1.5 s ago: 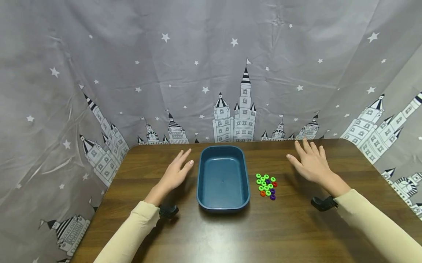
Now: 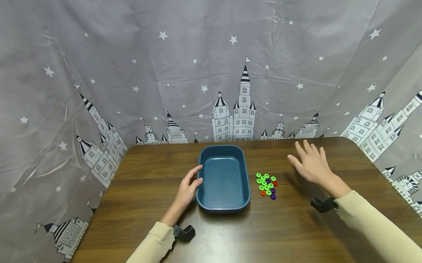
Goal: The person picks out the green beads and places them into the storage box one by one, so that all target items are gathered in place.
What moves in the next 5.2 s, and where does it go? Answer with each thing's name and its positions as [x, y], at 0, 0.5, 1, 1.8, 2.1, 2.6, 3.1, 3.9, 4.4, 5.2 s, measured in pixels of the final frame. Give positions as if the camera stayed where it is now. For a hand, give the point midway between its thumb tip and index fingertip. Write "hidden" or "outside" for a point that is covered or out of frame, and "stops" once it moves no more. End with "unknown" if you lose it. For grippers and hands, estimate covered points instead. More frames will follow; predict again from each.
right hand: [284, 148] [284, 148] [280, 154] [271, 172] [268, 175] [265, 177] [264, 178] [265, 178] [265, 178] [262, 171]

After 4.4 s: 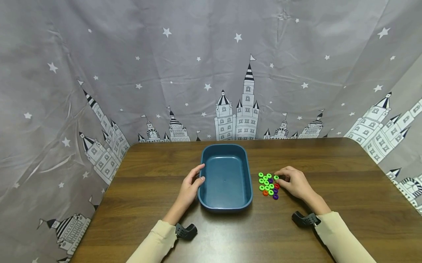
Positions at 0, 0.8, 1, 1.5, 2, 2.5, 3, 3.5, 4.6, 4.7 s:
green ring bead: [276, 178] [273, 171] [268, 167] [254, 165] [236, 169] [222, 174] [213, 179] [212, 181] [213, 189] [213, 190]
right hand: [267, 177] [265, 171] [260, 167] [245, 165] [228, 169] [213, 173] [204, 178] [202, 182] [205, 189] [205, 190]

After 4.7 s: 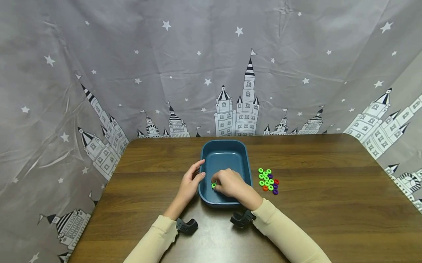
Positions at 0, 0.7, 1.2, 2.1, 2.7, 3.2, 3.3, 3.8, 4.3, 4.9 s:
right hand: [205, 186] [205, 187] [204, 188] [208, 173] [239, 160] [257, 161] [258, 162] [262, 168] stops

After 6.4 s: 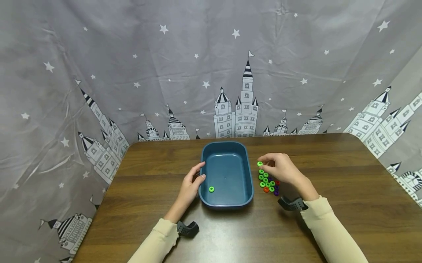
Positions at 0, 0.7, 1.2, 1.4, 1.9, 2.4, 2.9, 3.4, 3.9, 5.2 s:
green ring bead: [260, 164] [239, 167] [226, 174] [221, 175] [214, 177] [213, 181] [216, 182] [217, 184] stops
right hand: [252, 164] [231, 168] [217, 174] [212, 176] [205, 177] [204, 182] [207, 182] stops

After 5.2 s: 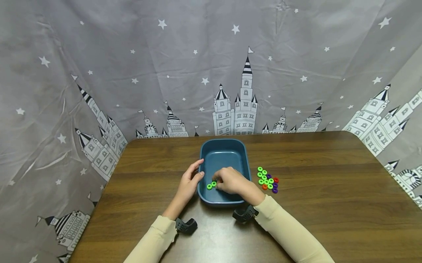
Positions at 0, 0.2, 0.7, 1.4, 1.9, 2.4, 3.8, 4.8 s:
green ring bead: [264, 172] [264, 172] [264, 172] [264, 172] [264, 172] [264, 172] [265, 169] [264, 164]
right hand: [206, 183] [207, 183] [205, 176] [234, 160] [250, 163] [256, 170] [256, 169] [255, 165]

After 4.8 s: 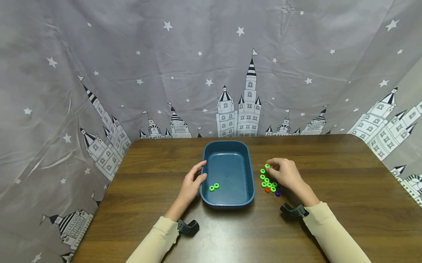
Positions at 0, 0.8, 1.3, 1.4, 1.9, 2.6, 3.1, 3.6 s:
green ring bead: [267, 166] [252, 162] [235, 169] [233, 170] [221, 174] [217, 177] [220, 182] [221, 183]
right hand: [259, 167] [244, 162] [227, 168] [224, 170] [213, 173] [208, 177] [212, 182] [213, 185]

